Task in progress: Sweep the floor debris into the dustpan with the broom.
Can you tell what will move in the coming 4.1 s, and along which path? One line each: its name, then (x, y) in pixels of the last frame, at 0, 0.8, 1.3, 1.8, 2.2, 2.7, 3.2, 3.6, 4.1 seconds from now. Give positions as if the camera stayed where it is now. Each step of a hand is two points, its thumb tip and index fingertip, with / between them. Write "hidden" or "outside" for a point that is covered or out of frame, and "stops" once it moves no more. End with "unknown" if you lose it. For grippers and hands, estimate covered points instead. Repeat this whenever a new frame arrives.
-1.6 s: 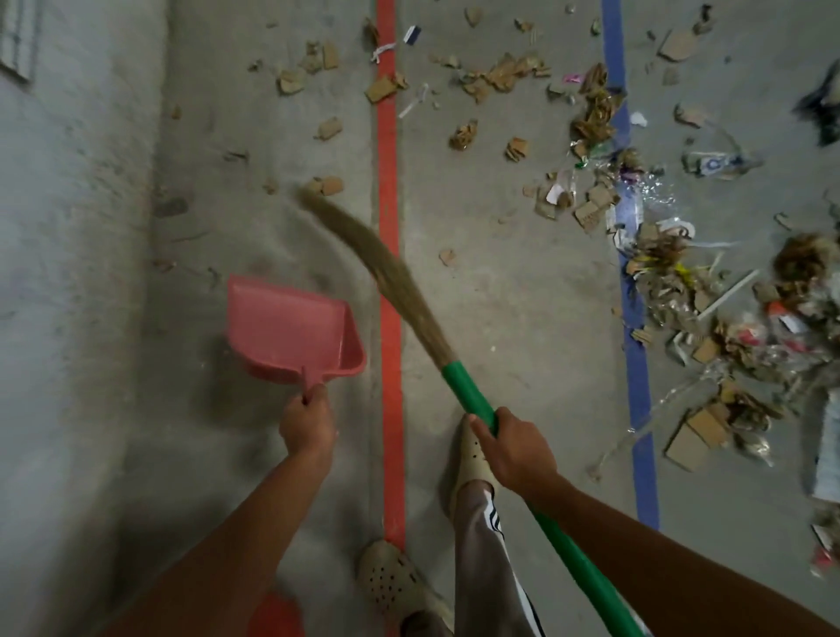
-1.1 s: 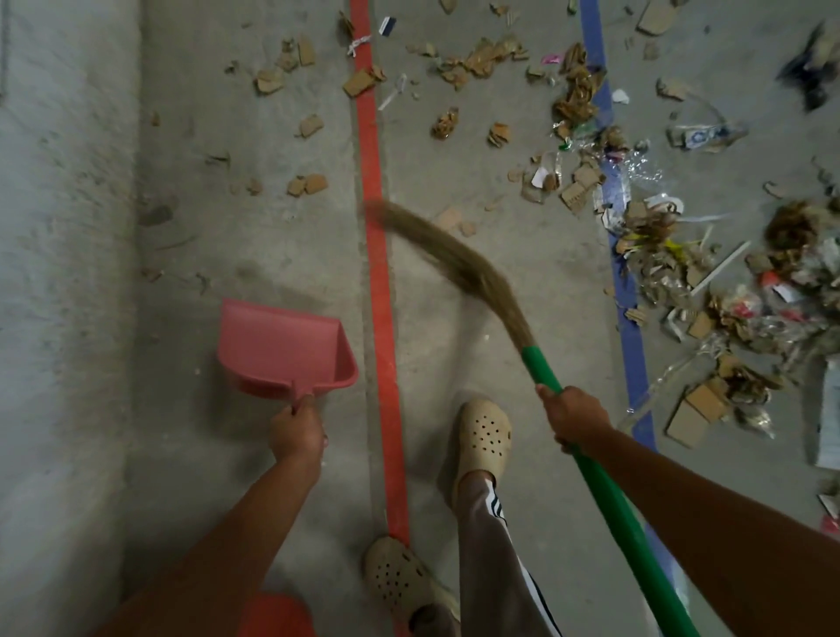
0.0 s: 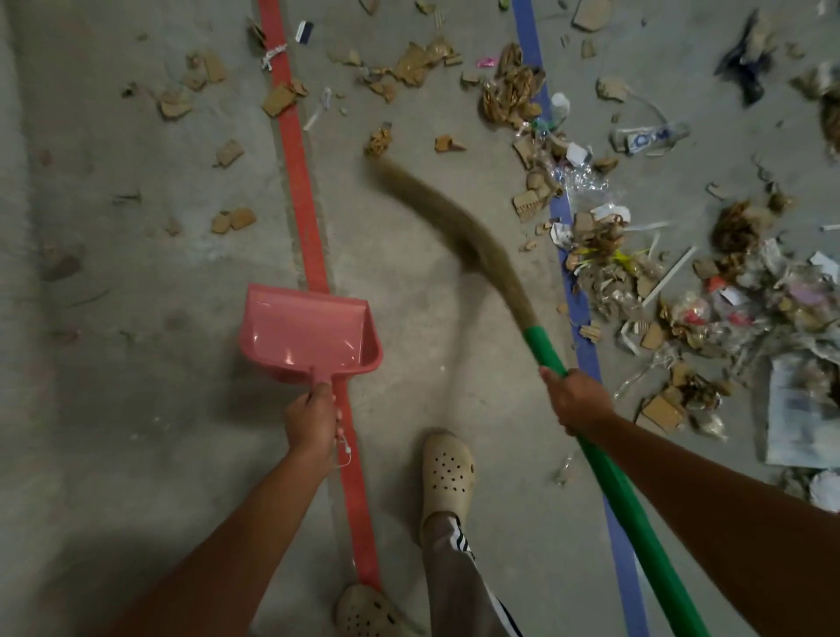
pink plastic dustpan: (310, 334) (69, 345) outside (35, 367) (38, 331) outside (0, 478) outside outside
grass broom with green handle: (539, 343) (249, 297) (90, 379) (251, 280) (292, 221) (74, 367) (167, 344) (169, 292) (143, 438)
left hand: (323, 372)/(335, 401) (103, 377)/(140, 402) (7, 451)/(28, 473) (65, 398)/(91, 427) (65, 358)/(110, 384) outside/(34, 485) (57, 499)/(92, 513) (17, 475)/(77, 492) (26, 588)/(90, 600)
right hand: (542, 365)/(562, 398) (267, 330)/(296, 349) (107, 392)/(126, 406) (249, 297)/(275, 334) (289, 253)/(312, 290) (91, 384)/(137, 390) (175, 360)/(213, 376) (184, 319)/(217, 342) (153, 446)/(196, 439)

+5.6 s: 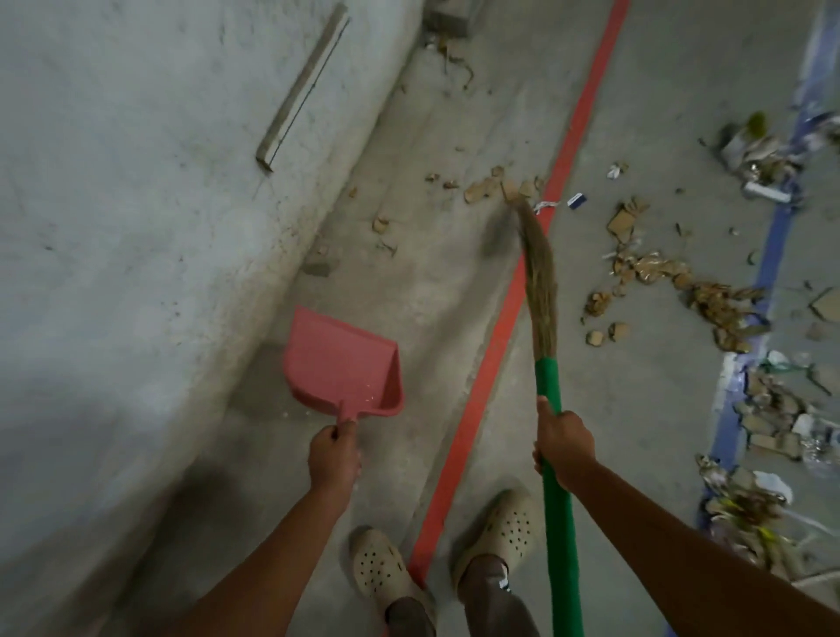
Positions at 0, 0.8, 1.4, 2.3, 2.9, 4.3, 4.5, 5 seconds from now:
pink plastic dustpan: (343, 365) (336, 294) (375, 245) (451, 227) (591, 264) (721, 362) (718, 382) (751, 455)
grass broom with green handle: (547, 373) (425, 323) (509, 294) (562, 302) (747, 411) (839, 599) (765, 584) outside
left hand: (350, 414)/(356, 442) (343, 334)/(353, 360) (371, 292)/(372, 308) (434, 267)/(431, 281) (559, 307)/(556, 319) (676, 384)/(659, 399) (673, 404)/(656, 416) (709, 465)/(691, 475)
right hand: (541, 397)/(542, 430) (430, 342)/(443, 355) (498, 309)/(489, 335) (552, 312)/(542, 336) (725, 428)/(700, 441) (809, 607)/(781, 616) (742, 601)/(719, 616) outside

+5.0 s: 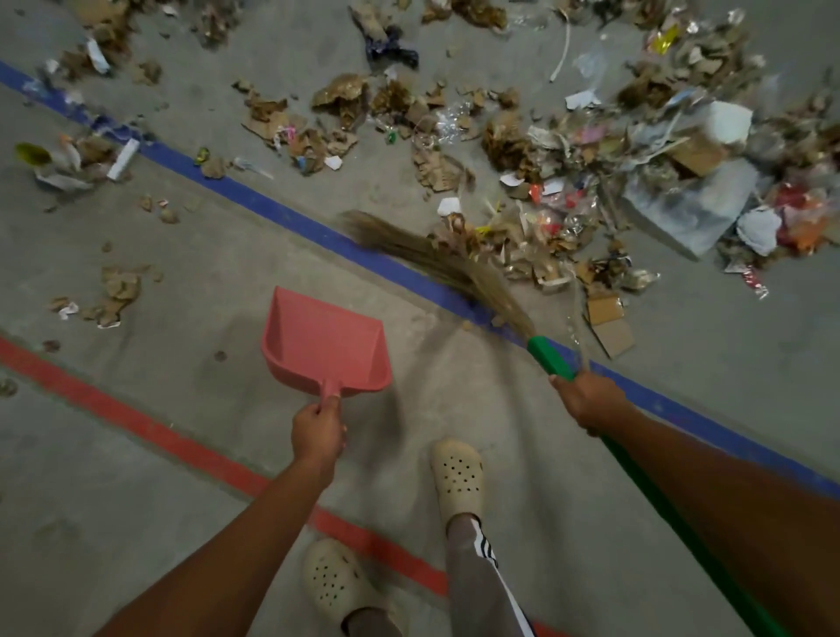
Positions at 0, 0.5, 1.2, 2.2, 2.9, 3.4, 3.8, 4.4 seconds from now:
pink plastic dustpan: (327, 343) (394, 272) (373, 369) (493, 330) (383, 318) (205, 377) outside outside
grass broom with green handle: (547, 355) (634, 288) (543, 490) (672, 509) (564, 349) (378, 372) (164, 456) (91, 493)
left hand: (335, 386)/(339, 415) (395, 323)/(399, 347) (369, 416)/(364, 448) (483, 372)/(472, 407) (386, 368)/(384, 397) (224, 425)/(234, 460) (15, 554)/(35, 583) outside
right hand: (553, 375)/(574, 397) (633, 315)/(631, 349) (556, 530)/(574, 540) (650, 535)/(618, 562) (559, 386)/(548, 413) (384, 425)/(410, 440) (179, 501)/(226, 488) (104, 503)/(145, 478)

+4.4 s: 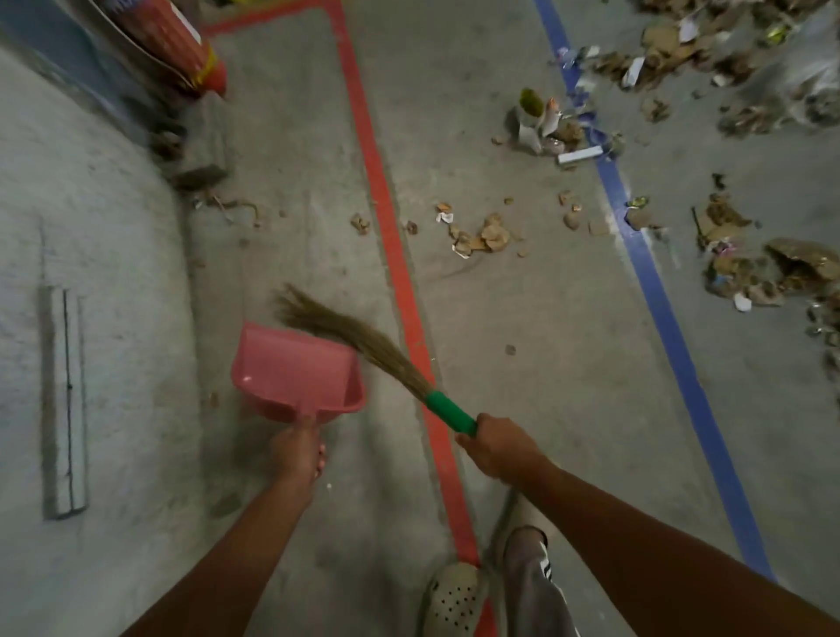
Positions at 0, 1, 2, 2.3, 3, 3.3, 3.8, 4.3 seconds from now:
pink plastic dustpan: (299, 373) (294, 357) (187, 462) (167, 513) (163, 475) (163, 426) (149, 358) (145, 328)
grass broom with green handle: (445, 408) (435, 358) (324, 374) (273, 482) (290, 406) (310, 364) (290, 303) (242, 300)
left hand: (305, 401)/(319, 434) (302, 384)/(318, 412) (197, 492)/(221, 527) (183, 527)/(210, 558) (178, 501)/(207, 528) (177, 454)/(201, 481) (159, 385)/(180, 415) (155, 351)/(173, 377)
right hand: (458, 432)/(481, 434) (450, 390)/(468, 405) (331, 404)/(353, 421) (288, 494)/(314, 492) (303, 429)/(330, 440) (314, 382)/(336, 399) (293, 332)/(312, 350) (244, 315)/(258, 332)

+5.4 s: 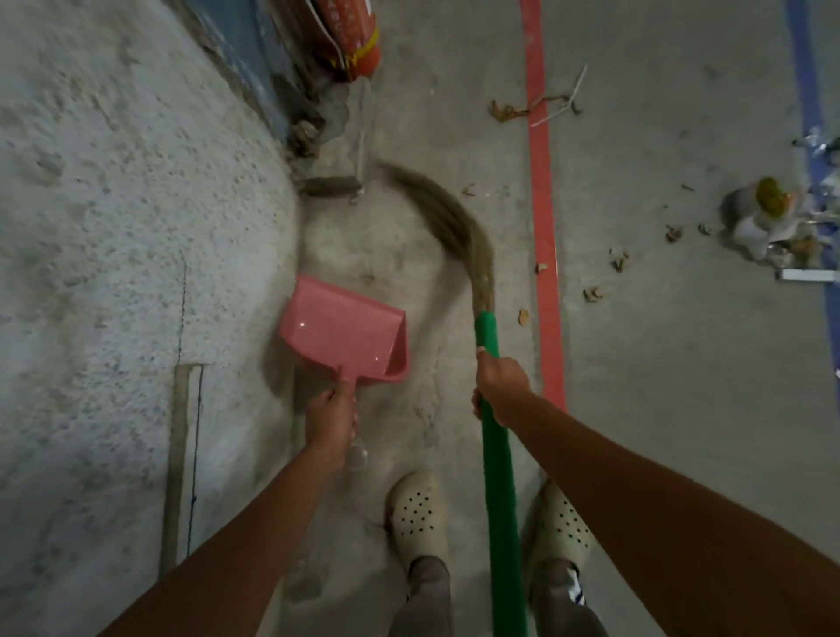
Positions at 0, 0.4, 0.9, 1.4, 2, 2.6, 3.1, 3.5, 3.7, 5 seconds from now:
pink plastic dustpan: (345, 331) (403, 310) (427, 332) (367, 323) (359, 322) (439, 201) (454, 137) (500, 103) (565, 107) outside
grass broom with green handle: (487, 328) (548, 361) (640, 427) (467, 341) (567, 313) (590, 244) (532, 184) (689, 197) (773, 205) outside
left hand: (350, 363)/(355, 400) (399, 347)/(397, 385) (425, 367)/(420, 404) (367, 358)/(375, 397) (362, 353)/(365, 391) (440, 235)/(445, 279) (448, 165)/(444, 202) (477, 150)/(477, 165) (530, 157)/(529, 169) (832, 271)/(808, 298)
right hand: (478, 351)/(477, 377) (542, 398)/(541, 420) (635, 449)/(621, 483) (472, 376)/(480, 392) (554, 338)/(544, 362) (594, 277)/(599, 303) (533, 201)/(537, 227) (673, 213)/(651, 231) (755, 225)/(726, 243) outside

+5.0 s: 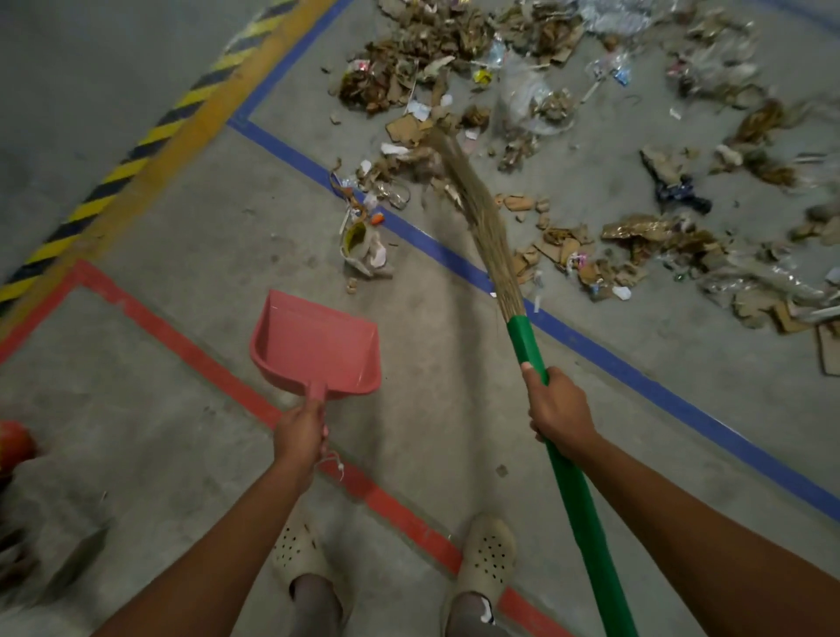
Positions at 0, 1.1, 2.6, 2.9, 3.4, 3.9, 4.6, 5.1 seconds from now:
pink plastic dustpan: (316, 345) (283, 245) (328, 184) (377, 135) (400, 118) (391, 136) (441, 119) (464, 194)
grass broom with green handle: (521, 332) (478, 262) (476, 180) (543, 137) (517, 174) (563, 233) (574, 183) (577, 330)
left hand: (321, 386)/(323, 416) (283, 277)/(281, 305) (328, 220)/(332, 236) (372, 169)/(374, 191) (392, 151)/(391, 174) (388, 152)/(379, 187) (431, 149)/(421, 173) (453, 211)/(437, 237)
right hand: (525, 364)/(531, 388) (477, 275)/(481, 307) (472, 189)/(475, 222) (536, 143)/(528, 192) (516, 192)/(523, 217) (557, 241)/(552, 273) (566, 192)/(562, 238) (577, 340)/(580, 370)

